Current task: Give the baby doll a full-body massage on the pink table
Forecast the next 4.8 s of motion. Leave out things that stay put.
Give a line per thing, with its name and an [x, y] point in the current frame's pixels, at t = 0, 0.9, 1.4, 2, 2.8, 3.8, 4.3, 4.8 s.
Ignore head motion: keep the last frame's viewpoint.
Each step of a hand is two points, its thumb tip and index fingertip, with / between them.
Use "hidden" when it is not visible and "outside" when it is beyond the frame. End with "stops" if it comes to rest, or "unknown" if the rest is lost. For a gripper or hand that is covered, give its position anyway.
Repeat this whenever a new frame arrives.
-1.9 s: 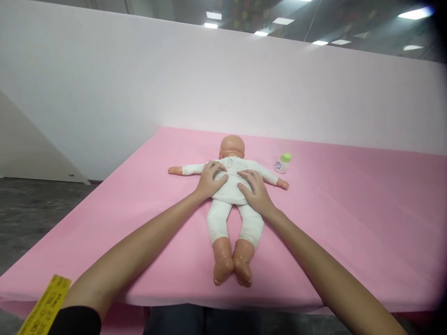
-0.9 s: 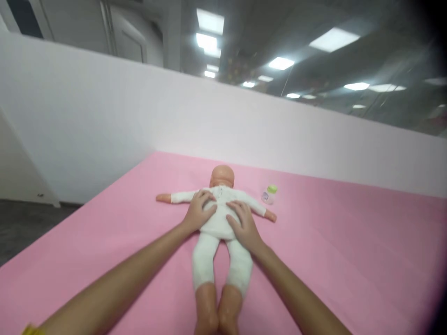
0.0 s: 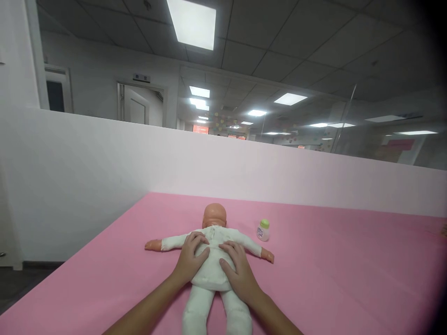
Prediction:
left hand: [207, 248]/[209, 247] [208, 249]/[209, 247] [209, 247]/[210, 247] [209, 248]/[213, 237] [208, 248]/[207, 251] [212, 249]/[214, 242] [209, 249]/[211, 246] [209, 250]/[211, 246]

